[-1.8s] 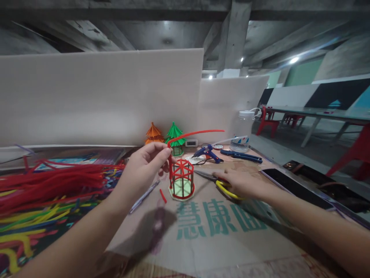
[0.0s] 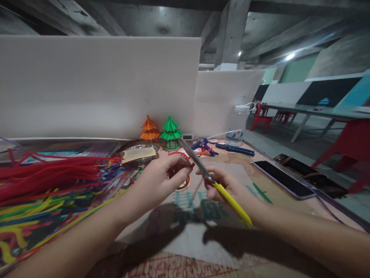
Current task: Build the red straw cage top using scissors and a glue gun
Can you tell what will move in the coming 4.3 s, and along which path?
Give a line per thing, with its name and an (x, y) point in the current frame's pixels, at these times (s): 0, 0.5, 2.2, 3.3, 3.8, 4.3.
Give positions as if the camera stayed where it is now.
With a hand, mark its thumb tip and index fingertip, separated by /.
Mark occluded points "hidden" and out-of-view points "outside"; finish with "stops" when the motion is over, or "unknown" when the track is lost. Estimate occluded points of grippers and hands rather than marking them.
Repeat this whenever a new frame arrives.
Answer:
scissors with red and yellow handles: (214, 184) (227, 164) hidden hidden hidden hidden
blue glue gun: (202, 145) (202, 145) (216, 169) stops
long red straw: (196, 170) (189, 183) stops
short red straw piece: hidden (146, 141) (167, 163) hidden hidden hidden
left hand: (189, 169)/(191, 175) (158, 149)/(156, 150) (166, 170)/(172, 169) stops
right hand: (200, 195)/(196, 174) (219, 166)/(224, 165) (203, 178)/(205, 178) (203, 181)/(213, 178) stops

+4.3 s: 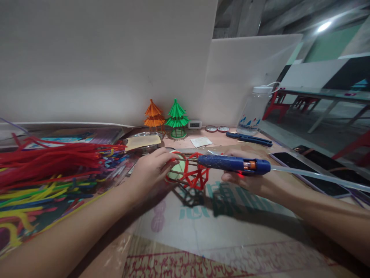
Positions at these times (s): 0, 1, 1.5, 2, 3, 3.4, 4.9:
red straw cage with pale green base: (187, 170) (180, 160) (180, 160) (180, 160) (177, 157) (172, 151) (172, 151)
short red straw piece: hidden (158, 156) (158, 154) (157, 155) (155, 152) (152, 146) (152, 146)
left hand: (174, 161)/(179, 160) (165, 154)/(169, 154) (164, 152)/(169, 152) (165, 153)/(169, 153) (163, 151)/(166, 152) (159, 147)/(164, 144) (159, 146)/(163, 144)

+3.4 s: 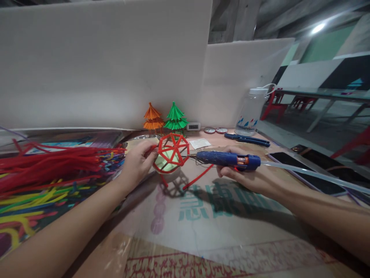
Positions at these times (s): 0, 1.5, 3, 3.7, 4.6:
red straw cage with pale green base: (171, 153) (171, 153) (185, 163) (190, 165) (190, 165)
blue glue gun: (226, 159) (226, 160) (216, 126) (214, 133) (214, 133)
short red straw piece: (151, 149) (151, 149) (168, 161) (172, 133) (192, 144)
left hand: (158, 149)/(163, 146) (158, 149)/(162, 146) (174, 162)/(175, 164) (167, 135)/(175, 134) (194, 147)/(195, 138)
right hand: (216, 171)/(218, 165) (216, 169)/(217, 161) (211, 134)/(215, 136) (227, 130)/(231, 134) (202, 146)/(197, 146)

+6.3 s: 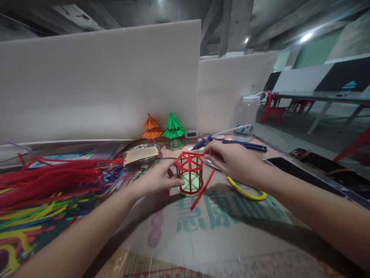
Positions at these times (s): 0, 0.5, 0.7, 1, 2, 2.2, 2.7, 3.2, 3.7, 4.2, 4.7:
red straw cage with pale green base: (190, 174) (191, 168) (191, 167) (191, 168) (192, 169) (191, 169) (192, 169) (194, 169) (185, 167) (182, 171) (184, 173)
short red straw piece: (198, 155) (197, 161) (197, 161) (197, 163) (197, 163) (197, 163) (197, 164) hidden hidden hidden hidden
left hand: (184, 182)/(184, 168) (185, 176)/(189, 170) (185, 176)/(189, 170) (186, 177)/(189, 172) (182, 166)/(191, 166) (182, 162)/(190, 167) (183, 161)/(187, 171) (182, 160)/(189, 168) (174, 155)/(180, 165) (164, 145)/(164, 153) (182, 169)/(186, 167)
right hand: (208, 154)/(205, 154) (206, 162)/(204, 163) (207, 161)/(206, 164) (205, 164)/(203, 165) (205, 163)/(204, 166) (205, 164)/(203, 166) (206, 165)/(203, 167) (209, 166)/(211, 169) (200, 165)/(194, 164) (197, 176)/(192, 176) (197, 179)/(191, 178)

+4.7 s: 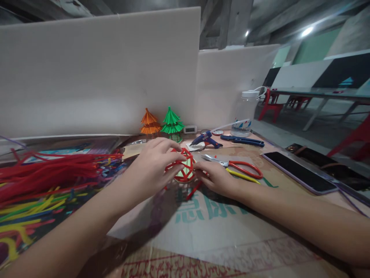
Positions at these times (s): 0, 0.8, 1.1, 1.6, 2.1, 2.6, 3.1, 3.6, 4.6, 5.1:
left hand: (181, 163)/(184, 161) (181, 165)/(184, 170) (186, 170)/(182, 172) (188, 169)/(184, 170) (167, 146)/(168, 149) (173, 155)/(170, 162) (172, 155)/(174, 159) (187, 165)/(188, 161) (189, 171)/(188, 172) (182, 167)/(185, 157)
right hand: (196, 173)/(190, 172) (196, 176)/(191, 177) (196, 177)/(191, 178) (195, 176)/(192, 179) (197, 171)/(192, 172) (198, 170)/(192, 169) (197, 170)/(192, 169) (196, 172)/(191, 172) (196, 174)/(188, 176) (192, 172)/(188, 172)

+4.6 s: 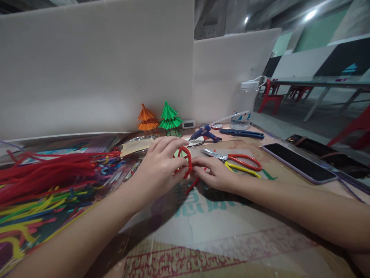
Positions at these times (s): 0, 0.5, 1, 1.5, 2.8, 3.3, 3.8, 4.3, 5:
red straw cage with pale green base: (182, 162) (180, 161) (180, 164) (177, 164) (176, 170) (178, 166) stops
left hand: (188, 166)/(186, 167) (180, 162)/(183, 152) (179, 168)/(181, 169) (176, 154)/(174, 162) (175, 148)/(176, 144) (174, 150)/(171, 153) (176, 153)/(177, 156) (175, 153)/(178, 156) (158, 131)/(156, 142)
right hand: (194, 169)/(187, 171) (190, 167)/(187, 167) (190, 172)/(186, 170) (195, 154)/(189, 159) (189, 168)/(185, 170) (189, 168)/(186, 170) (189, 169)/(184, 171) (189, 163)/(182, 158) (191, 152)/(184, 156)

